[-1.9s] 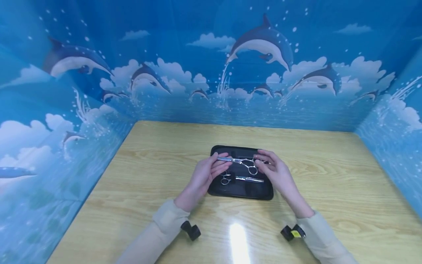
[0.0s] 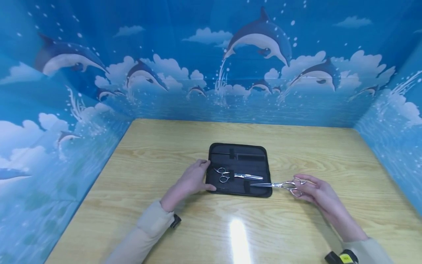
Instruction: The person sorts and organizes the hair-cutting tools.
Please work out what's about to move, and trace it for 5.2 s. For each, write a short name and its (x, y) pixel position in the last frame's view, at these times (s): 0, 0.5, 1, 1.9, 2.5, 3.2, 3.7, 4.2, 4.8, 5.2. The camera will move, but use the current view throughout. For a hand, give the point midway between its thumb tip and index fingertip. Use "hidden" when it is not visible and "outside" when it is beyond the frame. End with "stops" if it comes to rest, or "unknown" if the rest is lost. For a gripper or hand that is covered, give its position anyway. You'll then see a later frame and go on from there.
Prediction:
silver hair-cutting scissors: (280, 186) (271, 187) (265, 187) (251, 185) (244, 185) (242, 185) (240, 184) stops
right hand: (295, 181) (282, 186) (280, 190) (266, 188) (259, 187) (263, 188) (261, 187) (261, 187) (259, 186) (257, 187)

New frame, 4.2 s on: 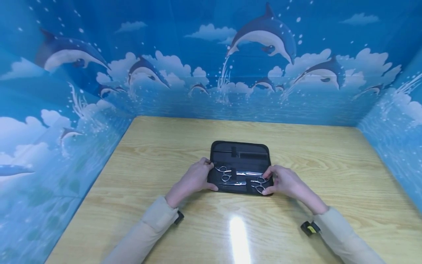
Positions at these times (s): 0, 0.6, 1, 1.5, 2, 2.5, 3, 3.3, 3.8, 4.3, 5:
black zippered tool case: (241, 168) (240, 168) (240, 167) (240, 168) (240, 167) (238, 158) (239, 158) (239, 162) (238, 169) stops
left hand: (215, 177) (215, 176) (216, 177) (211, 158) (208, 146) (206, 138) (205, 138) (206, 143) (214, 166) (211, 162) (207, 157)
right hand: (263, 186) (261, 185) (259, 186) (270, 161) (268, 154) (266, 147) (269, 146) (270, 150) (268, 167) (263, 177) (249, 176)

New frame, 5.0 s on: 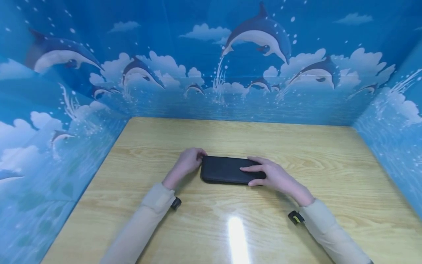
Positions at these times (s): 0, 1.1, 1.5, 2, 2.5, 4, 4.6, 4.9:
left hand: (202, 158) (196, 166) (198, 166) (197, 176) (200, 180) (219, 189) (221, 190) (223, 189)

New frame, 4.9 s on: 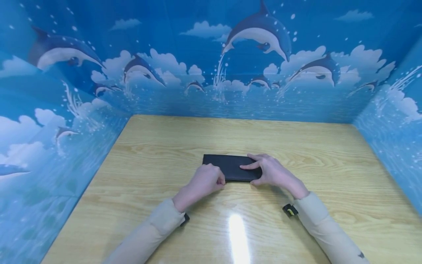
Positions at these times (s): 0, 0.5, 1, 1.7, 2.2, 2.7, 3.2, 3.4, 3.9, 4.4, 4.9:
left hand: (224, 186) (232, 185) (231, 183) (230, 175) (232, 168) stops
right hand: (246, 176) (246, 176) (235, 182) (234, 182) (237, 185) (240, 185) (248, 185) (251, 185) (257, 185) (265, 184) (271, 178)

